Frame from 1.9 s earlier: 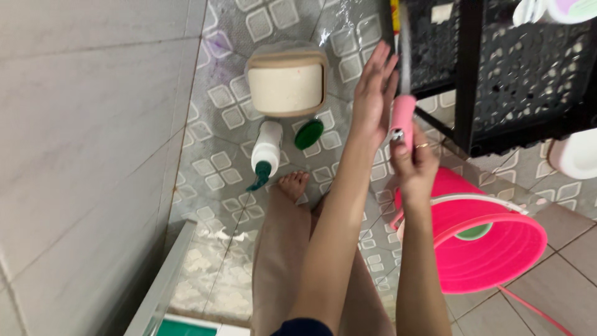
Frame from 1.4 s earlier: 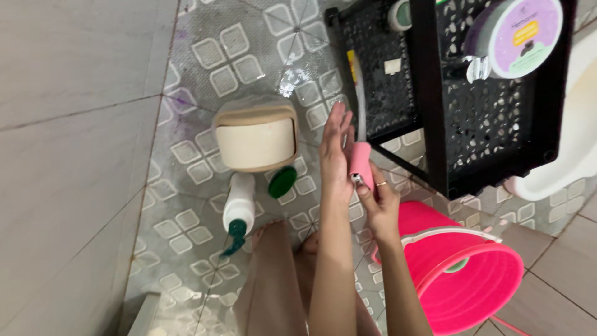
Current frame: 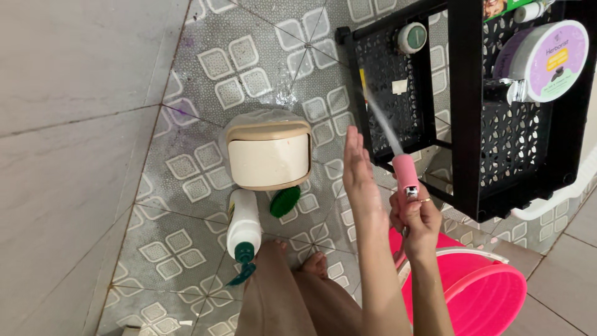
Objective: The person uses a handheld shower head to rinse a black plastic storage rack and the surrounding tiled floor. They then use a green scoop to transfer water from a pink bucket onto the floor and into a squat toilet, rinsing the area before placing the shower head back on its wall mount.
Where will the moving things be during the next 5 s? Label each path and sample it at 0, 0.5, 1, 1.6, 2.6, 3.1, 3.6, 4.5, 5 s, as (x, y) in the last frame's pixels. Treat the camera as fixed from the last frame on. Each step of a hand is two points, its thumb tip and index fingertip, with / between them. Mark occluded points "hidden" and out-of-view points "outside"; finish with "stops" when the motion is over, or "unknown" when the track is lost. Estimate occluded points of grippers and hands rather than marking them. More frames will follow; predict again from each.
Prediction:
pink handheld shower sprayer: (406, 177) (413, 173) (415, 176) (414, 181) (427, 184) (429, 180) (407, 179) (421, 180) (436, 185)
left hand: (355, 150)/(350, 128) (362, 155)/(354, 131) (386, 156)/(364, 132) (390, 159)/(368, 132) (382, 158)/(367, 131) (386, 159)/(377, 129) (377, 163)/(366, 133) (382, 165)/(373, 141) (384, 167)/(373, 141)
right hand: (417, 201)/(400, 179) (421, 201)/(406, 177) (425, 205)/(413, 180) (424, 208)/(413, 185) (428, 210)/(423, 187) (427, 200)/(422, 181) (414, 208)/(407, 188) (422, 201)/(418, 182) (434, 207)/(424, 190)

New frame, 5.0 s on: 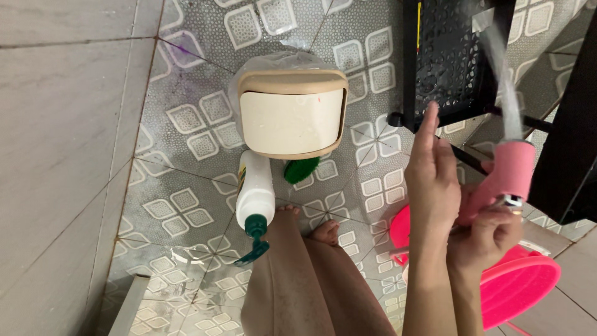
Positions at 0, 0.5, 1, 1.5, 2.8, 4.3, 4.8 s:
pink handheld shower sprayer: (509, 175) (519, 174) (478, 175) (470, 188) outside outside (567, 281)
black plastic storage rack: (536, 98) (536, 98) (536, 98) (536, 98) (590, 135) (543, 24) (533, 46)
left hand: (438, 144)/(429, 107) (444, 147)/(435, 106) (442, 154)/(435, 117) (444, 169)/(434, 137) (547, 200)/(512, 150) (481, 48)/(399, 15) (431, 114)/(423, 100)
right hand: (504, 206)/(486, 178) (508, 208)/(490, 176) (485, 210)/(464, 186) (476, 215)/(458, 208) outside/(592, 322) outside outside/(528, 265)

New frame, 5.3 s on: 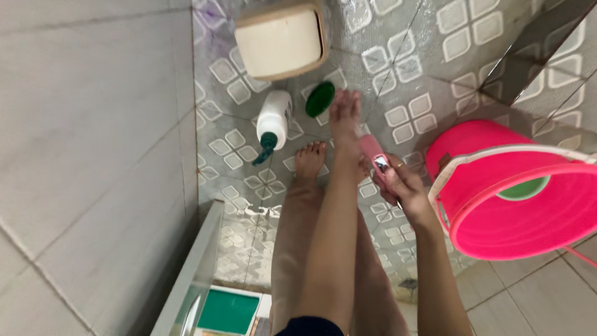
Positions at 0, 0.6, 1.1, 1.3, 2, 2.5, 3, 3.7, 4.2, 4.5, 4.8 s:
pink handheld shower sprayer: (375, 157) (328, 198) (305, 218) (339, 221) (483, 208) (496, 222) (481, 239) (501, 315) (481, 319) (473, 315) (494, 334)
white bottle with green pump: (273, 120) (273, 120) (275, 121) (293, 117) (430, 83) (433, 92) stops
left hand: (345, 101)/(340, 92) (297, 144)/(296, 132) (279, 141)/(267, 135) (305, 134)/(293, 128) (436, 112)/(431, 93) (421, 120)/(418, 119) (420, 119)/(422, 130) (439, 147)/(434, 142) (434, 147)/(440, 127) (437, 159)/(434, 150) (428, 159)/(434, 148)
right hand: (389, 170)/(375, 157) (342, 218)/(336, 193) (318, 239)/(312, 209) (352, 249)/(347, 215) (495, 237)/(472, 207) (504, 249)/(489, 217) (490, 267)/(478, 234) outside/(507, 306) outside/(491, 313) outside/(480, 309) outside/(498, 326)

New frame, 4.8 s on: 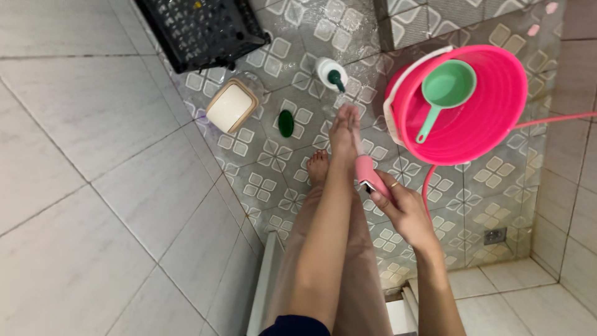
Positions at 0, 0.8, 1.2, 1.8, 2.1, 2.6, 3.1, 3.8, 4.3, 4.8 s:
pink handheld shower sprayer: (368, 175) (444, 206) (416, 193) (348, 174) (323, 178) (323, 167) (407, 143) outside outside outside
left hand: (341, 112)/(346, 104) (376, 134)/(376, 122) (358, 122)/(354, 109) (316, 118)/(318, 107) (305, 124)/(307, 113) (307, 131)/(314, 120) (396, 152)/(413, 158) outside outside outside
right hand: (371, 194)/(377, 172) (432, 220)/(432, 199) (408, 212)/(406, 180) (355, 190)/(357, 163) (333, 193)/(336, 167) (326, 182)/(335, 158) (410, 166)/(413, 146) outside outside outside

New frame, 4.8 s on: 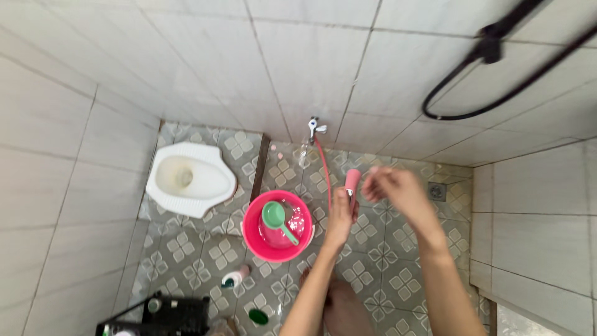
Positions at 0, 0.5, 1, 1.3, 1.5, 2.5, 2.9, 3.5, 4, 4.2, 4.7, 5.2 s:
pink handheld shower sprayer: (352, 184) (413, 186) (565, 148) outside hidden outside outside outside hidden hidden hidden hidden
left hand: (339, 191)/(354, 196) (372, 177)/(411, 193) (549, 126)/(585, 158) outside/(584, 86) outside outside outside (523, 195)/(536, 174) (489, 220)/(501, 191) (461, 221)/(465, 196) (388, 218)/(381, 208) (326, 221)/(320, 213)
right hand: (377, 169)/(368, 185) (409, 219)/(429, 179) (456, 197)/(462, 183) outside outside outside outside outside (586, 267)/outside (521, 245)/(526, 241) (406, 234)/(408, 226) (345, 227)/(342, 217)

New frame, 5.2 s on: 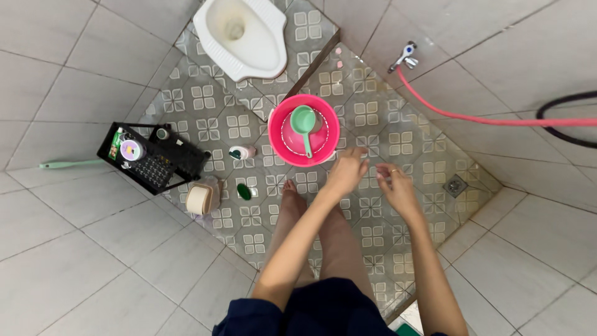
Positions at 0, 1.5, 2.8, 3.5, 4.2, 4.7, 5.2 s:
green plastic water scoop: (303, 121) (308, 124) (321, 134) (375, 166) (375, 175) (378, 167) (360, 152)
left hand: (367, 162)/(365, 150) (280, 146)/(270, 128) (284, 153)/(270, 148) (355, 163)/(358, 157) (347, 171)/(347, 164) (350, 172)/(350, 168) (359, 176)/(364, 182)
right hand: (379, 177)/(380, 166) (314, 147)/(316, 143) (338, 165)/(336, 160) (380, 201)/(384, 195) (369, 196)/(374, 193) (364, 195)/(370, 189) (352, 185)/(361, 174)

